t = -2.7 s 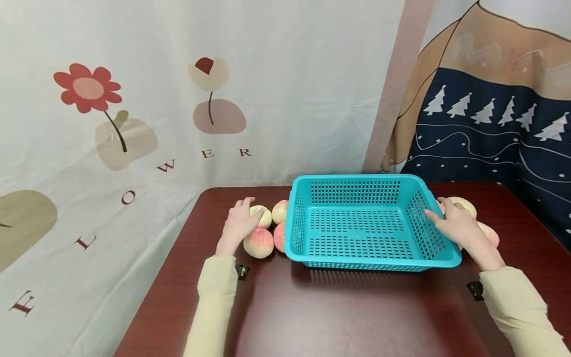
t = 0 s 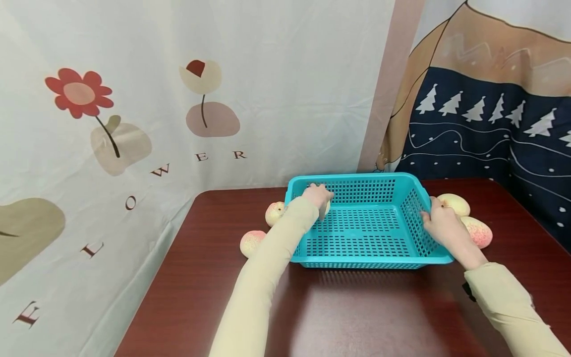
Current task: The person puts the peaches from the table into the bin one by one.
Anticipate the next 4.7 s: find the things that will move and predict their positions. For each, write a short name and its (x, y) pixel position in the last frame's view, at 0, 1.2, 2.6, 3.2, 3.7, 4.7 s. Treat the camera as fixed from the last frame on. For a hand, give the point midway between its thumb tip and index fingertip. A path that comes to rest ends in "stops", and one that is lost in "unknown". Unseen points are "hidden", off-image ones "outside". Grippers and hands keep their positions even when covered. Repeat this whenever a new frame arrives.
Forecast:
yellow-pink peach: (253, 244) (253, 244) (257, 246) (257, 245) (251, 241) (273, 196)
left hand: (321, 208) (319, 195) (257, 229) (256, 234) (249, 229) (272, 184)

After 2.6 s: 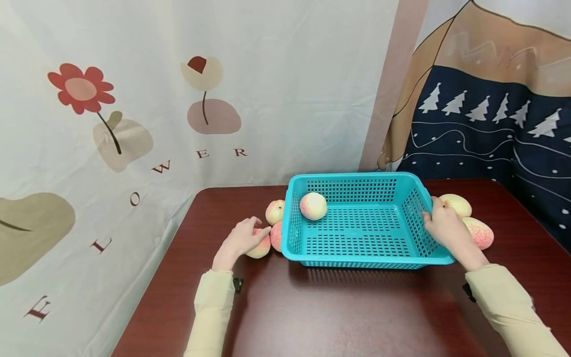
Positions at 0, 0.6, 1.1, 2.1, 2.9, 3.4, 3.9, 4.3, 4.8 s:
yellow-pink peach: (257, 244) (257, 243) (251, 239) (274, 195) (326, 190) (343, 196) (347, 203) (341, 206) (341, 206)
left hand: (257, 227) (257, 232) (249, 227) (272, 182) (329, 178) (347, 186) (354, 200) (348, 203) (349, 204)

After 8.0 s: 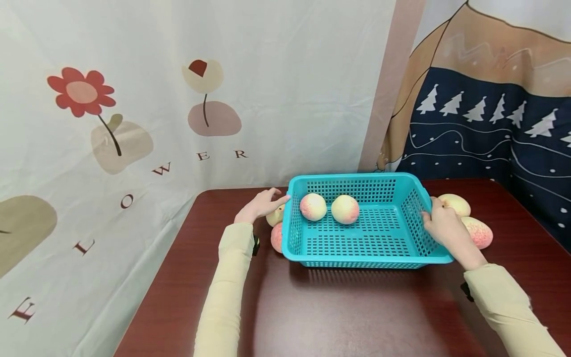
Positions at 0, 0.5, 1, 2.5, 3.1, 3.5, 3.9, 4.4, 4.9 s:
yellow-pink peach: (276, 214) (276, 212) (277, 212) (272, 186) (313, 174) (343, 176) (362, 186) (377, 198) (380, 205)
left hand: (277, 195) (274, 207) (281, 208) (271, 182) (312, 173) (342, 177) (362, 185) (377, 197) (382, 203)

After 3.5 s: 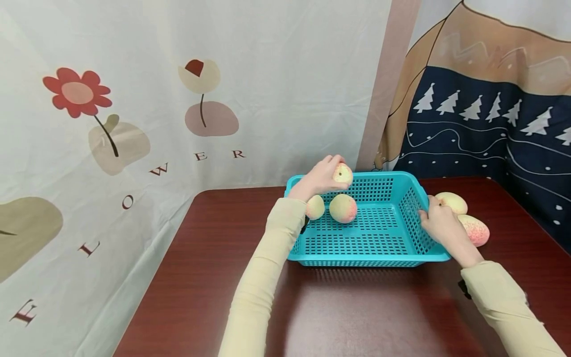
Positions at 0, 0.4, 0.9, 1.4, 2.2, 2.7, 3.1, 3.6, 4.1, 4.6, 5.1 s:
yellow-pink peach: (341, 176) (360, 185) (375, 197) (378, 204) (370, 201) (369, 202) stops
left hand: (340, 176) (360, 184) (375, 196) (380, 202) (372, 201) (372, 202) (371, 201) (369, 202) (369, 201) (368, 198) (358, 184)

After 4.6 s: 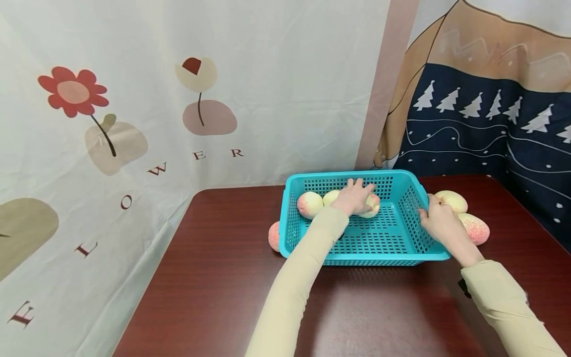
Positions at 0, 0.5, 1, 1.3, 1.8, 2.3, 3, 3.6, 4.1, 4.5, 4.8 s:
yellow-pink peach: (275, 236) (275, 236) (275, 236) (275, 236) (275, 236) (275, 236) (275, 237) (274, 236) (261, 224) (271, 204) (296, 194)
left hand: (367, 196) (357, 183) (319, 181) (292, 185) (275, 207) (276, 222) (280, 222) (271, 221) (256, 208) (267, 187) (293, 177)

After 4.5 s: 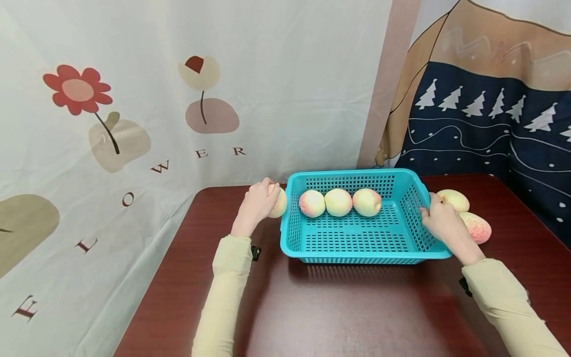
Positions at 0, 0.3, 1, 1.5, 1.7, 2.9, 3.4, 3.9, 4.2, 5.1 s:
yellow-pink peach: (273, 202) (297, 192) (354, 199) (378, 202) (384, 203) (397, 205) (397, 201) (394, 200) stops
left hand: (269, 185) (295, 175) (356, 184) (382, 189) (390, 191) (402, 204) (402, 198) (393, 200) (393, 200) (385, 188)

